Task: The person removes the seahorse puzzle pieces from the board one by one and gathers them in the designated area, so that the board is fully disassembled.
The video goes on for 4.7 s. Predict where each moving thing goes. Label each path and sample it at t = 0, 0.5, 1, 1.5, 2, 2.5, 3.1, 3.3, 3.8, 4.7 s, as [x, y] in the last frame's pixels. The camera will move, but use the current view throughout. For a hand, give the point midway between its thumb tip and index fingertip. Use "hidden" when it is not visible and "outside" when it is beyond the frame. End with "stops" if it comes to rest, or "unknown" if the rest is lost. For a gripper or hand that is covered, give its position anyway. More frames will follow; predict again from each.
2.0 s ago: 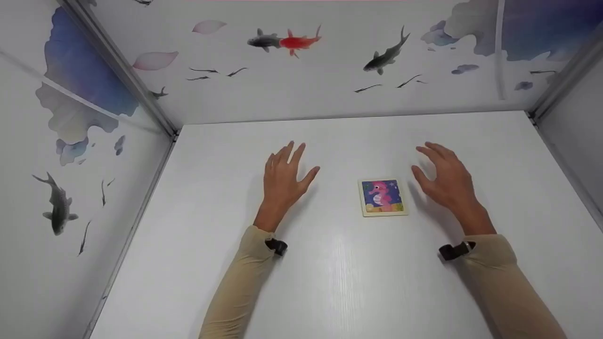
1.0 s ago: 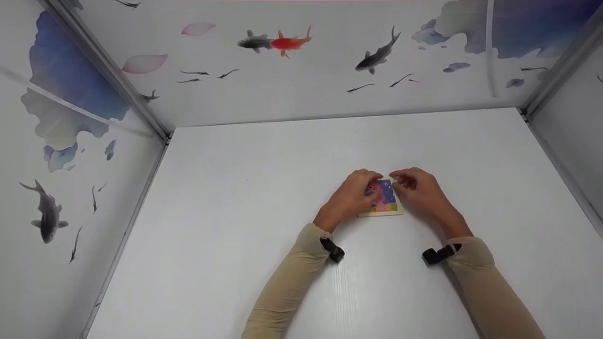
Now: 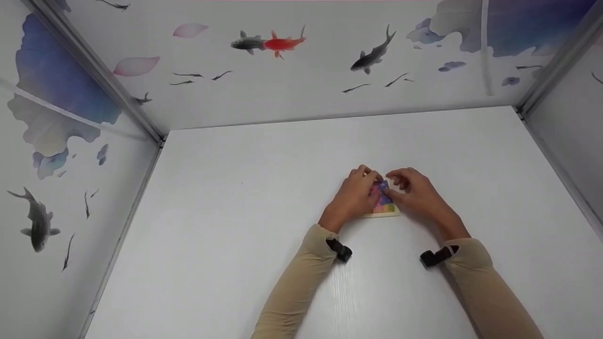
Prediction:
blue corner puzzle piece with bubbles: [383, 186] [384, 187] [384, 187] [385, 185] [385, 185] [382, 184] [342, 184] [340, 186] stops
left hand: [384, 187] [390, 193] [392, 190] [393, 188] [390, 187] [384, 183] [346, 183] [342, 186] [342, 189] [383, 190]

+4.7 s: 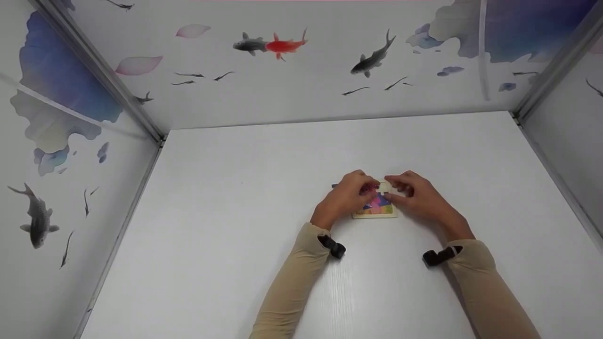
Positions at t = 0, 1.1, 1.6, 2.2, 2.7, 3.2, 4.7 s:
pink seahorse head puzzle piece: [371, 189] [371, 189] [371, 188] [371, 190] [362, 183] [334, 183] [322, 190]
left hand: [381, 191] [381, 190] [377, 187] [377, 189] [366, 183] [339, 184] [368, 194]

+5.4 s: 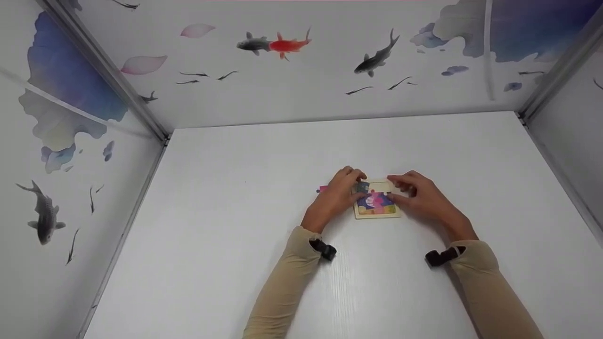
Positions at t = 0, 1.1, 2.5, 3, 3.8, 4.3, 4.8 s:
teal-blue corner puzzle piece: [362, 187] [335, 184] [311, 191] stops
left hand: [369, 189] [339, 185] [327, 189] [380, 198] [388, 198] stops

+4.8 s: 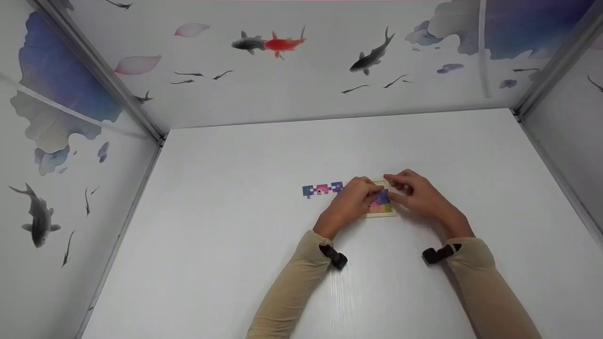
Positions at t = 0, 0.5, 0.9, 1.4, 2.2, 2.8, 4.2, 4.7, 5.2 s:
blue-purple edge puzzle piece: [383, 197] [377, 186] [356, 185] [339, 197] [339, 199] hidden hidden hidden hidden
pink seahorse body puzzle piece: [372, 199] [372, 199] [372, 199] [372, 199] [372, 199] [372, 199] [371, 196] [369, 195] [351, 186]
left hand: [384, 193] [378, 186] [357, 184] [340, 196] [343, 202] [366, 200] [374, 196] [374, 196] [355, 184]

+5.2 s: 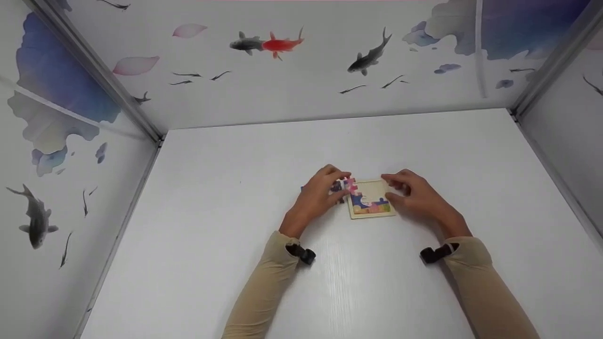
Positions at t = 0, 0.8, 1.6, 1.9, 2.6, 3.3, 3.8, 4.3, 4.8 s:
pink seahorse body puzzle piece: [350, 186] [319, 199] [322, 203] hidden hidden hidden hidden hidden [322, 201]
blue and white edge puzzle piece: [356, 200] [356, 200] [356, 200] [356, 200] [356, 200] [356, 198] [357, 197] [337, 190] [309, 199]
left hand: [354, 184] [323, 200] [325, 203] [338, 204] [361, 199] [363, 199] [362, 197] [342, 191] [318, 200]

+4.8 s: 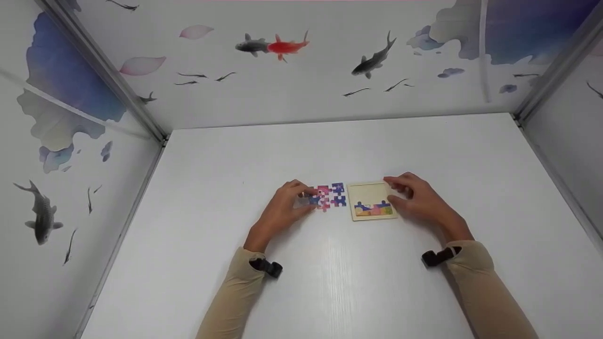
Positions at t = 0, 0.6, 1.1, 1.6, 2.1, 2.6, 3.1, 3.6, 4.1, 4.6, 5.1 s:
green and blue corner puzzle piece: [386, 210] [386, 210] [386, 210] [386, 210] [386, 210] [386, 210] [386, 210] [386, 209] [379, 206] [343, 207] [341, 217]
left hand: [320, 202] [314, 207] [316, 207] [345, 205] [387, 209] [389, 209] [388, 208] [388, 208] [382, 205] [347, 205] [343, 219]

